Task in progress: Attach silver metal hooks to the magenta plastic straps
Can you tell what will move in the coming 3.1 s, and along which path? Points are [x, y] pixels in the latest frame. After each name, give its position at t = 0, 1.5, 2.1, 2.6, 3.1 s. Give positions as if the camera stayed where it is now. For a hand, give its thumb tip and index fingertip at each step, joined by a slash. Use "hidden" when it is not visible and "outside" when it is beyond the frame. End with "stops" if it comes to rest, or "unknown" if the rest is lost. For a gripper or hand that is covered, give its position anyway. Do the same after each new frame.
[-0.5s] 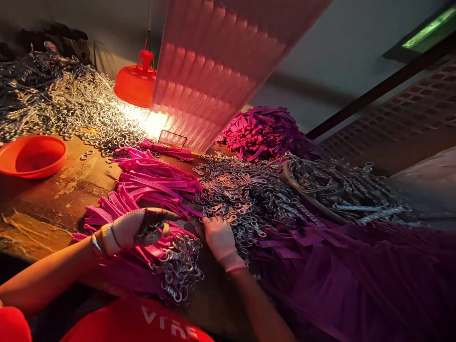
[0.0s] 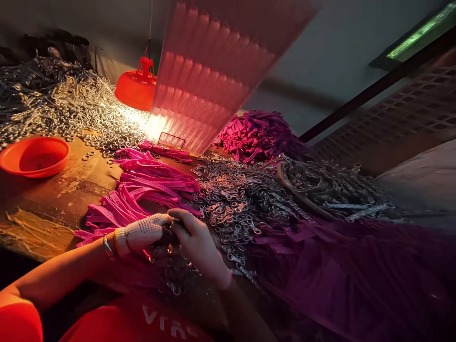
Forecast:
silver metal hook: [171, 224] [170, 210] [160, 216] [163, 212] [200, 215]
right hand: [175, 223]/[167, 213] [172, 209]/[170, 203] [165, 213]/[159, 203] [166, 218]/[167, 221] [202, 218]/[197, 217]

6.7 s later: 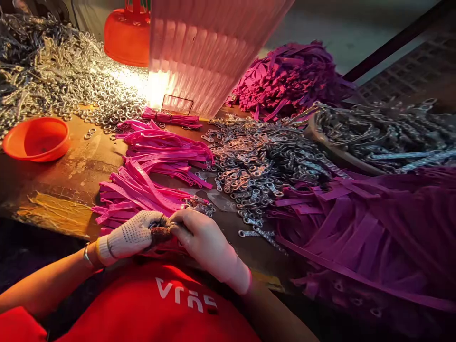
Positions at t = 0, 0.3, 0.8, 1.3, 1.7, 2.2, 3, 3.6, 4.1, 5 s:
bunch of silver metal hooks: hidden hidden hidden hidden hidden hidden hidden hidden [162, 191] [162, 207]
magenta strap: hidden hidden hidden [183, 165] [176, 171] [173, 197] [176, 202] [171, 206] hidden hidden
silver metal hook: [168, 222] [176, 210] [197, 179] [215, 167] [183, 194] [183, 196] [180, 202] [190, 201] hidden hidden
left hand: [174, 231]/[164, 236] [179, 205]/[169, 218] unknown
right hand: [172, 225]/[169, 225] [178, 215]/[181, 217] [201, 179]/[194, 174] [204, 173]/[196, 176] [195, 195]/[187, 200] [187, 202]/[176, 191] [184, 207]/[179, 191] [186, 210]/[195, 208] [219, 182]/[217, 182] [185, 197]/[176, 189]

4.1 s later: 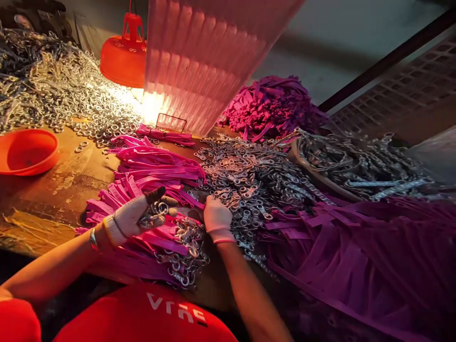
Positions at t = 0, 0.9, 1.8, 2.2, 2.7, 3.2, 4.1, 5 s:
bunch of silver metal hooks: [153, 216] [152, 233] [141, 241] hidden hidden hidden hidden hidden
magenta strap: hidden hidden hidden hidden hidden [141, 185] [140, 210] [147, 204]
silver metal hook: hidden [169, 222] [164, 212] [156, 218] [162, 217] [158, 221] [150, 229] [163, 216]
left hand: [166, 195]/[175, 204] [168, 218]/[167, 223] [157, 218]/[162, 217] [161, 216]/[159, 226] [160, 211]/[157, 223] [146, 214]/[139, 210] unknown
right hand: [211, 203]/[210, 202] [176, 224]/[168, 216] [168, 212]/[169, 206] [164, 216]/[156, 208] [164, 222]/[167, 228] [153, 181]/[155, 183] [150, 231]/[153, 241] [170, 218]/[165, 210]

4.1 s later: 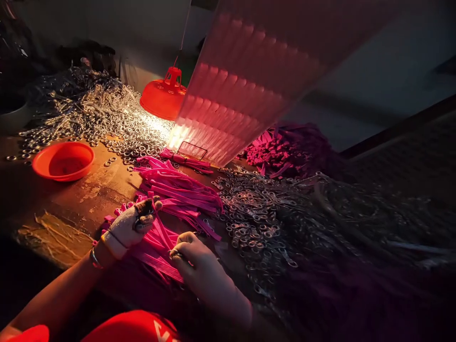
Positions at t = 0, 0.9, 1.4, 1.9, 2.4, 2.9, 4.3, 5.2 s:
silver metal hook: [173, 254] [186, 242] [186, 254] [205, 273] hidden hidden hidden hidden
silver metal hook: hidden hidden hidden hidden hidden [227, 240] [198, 251] [186, 242]
right hand: [173, 256]/[176, 268] [193, 245]/[188, 235] [186, 260]/[188, 260] [202, 278]/[209, 266] [236, 235]/[237, 230] [234, 248]/[230, 244] [200, 256]/[193, 255] [188, 247]/[190, 248]

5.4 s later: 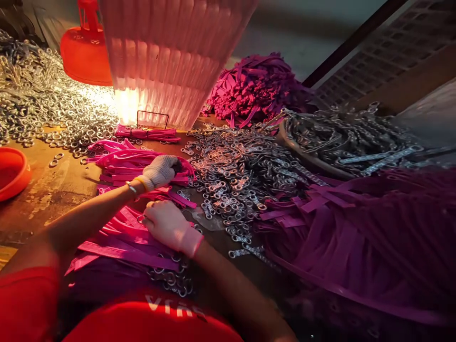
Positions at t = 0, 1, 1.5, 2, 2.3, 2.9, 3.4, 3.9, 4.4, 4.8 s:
bunch of silver metal hooks: hidden hidden hidden hidden hidden [129, 257] [127, 270] hidden hidden hidden
magenta strap: [178, 175] [121, 195] [134, 201] [135, 203] [144, 233] hidden hidden hidden hidden hidden
silver metal hook: [142, 219] [154, 218] [159, 226] [158, 235] [171, 233] hidden hidden hidden hidden hidden
silver metal hook: hidden hidden hidden hidden hidden [179, 192] [161, 219] [155, 246] [139, 204] [143, 216]
left hand: [178, 172]/[178, 172] [146, 212]/[144, 225] [149, 239]/[156, 239] [152, 240]/[153, 246] [110, 231]/[121, 232] [140, 233]/[158, 229] [148, 251]/[143, 271] [151, 256]/[146, 266] [121, 212]/[128, 216] [124, 217]/[136, 214]
right hand: [143, 222]/[149, 223] [161, 220]/[154, 215] [165, 230]/[160, 224] [162, 238]/[164, 234] [163, 246]/[172, 244] [178, 196]/[179, 194] [164, 228]/[155, 222] [155, 253]/[164, 269] [138, 208]/[141, 212] [145, 196]/[146, 200]

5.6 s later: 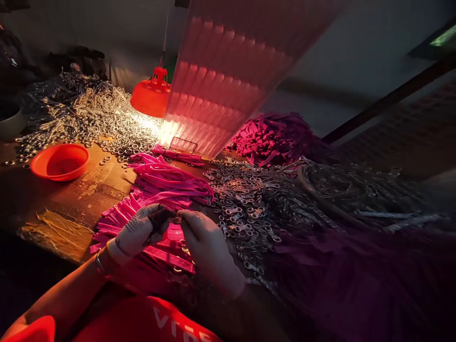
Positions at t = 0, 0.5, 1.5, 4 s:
magenta strap: [172, 206] [177, 231] [172, 227] hidden
silver metal hook: [177, 219] [179, 228] [198, 249] hidden
left hand: [170, 212]/[166, 223] [179, 238]/[178, 243] [154, 209]/[157, 210] [209, 195]/[209, 194]
right hand: [184, 223]/[175, 216] [188, 229]/[183, 224] [208, 233]/[211, 236] [207, 221]/[203, 218]

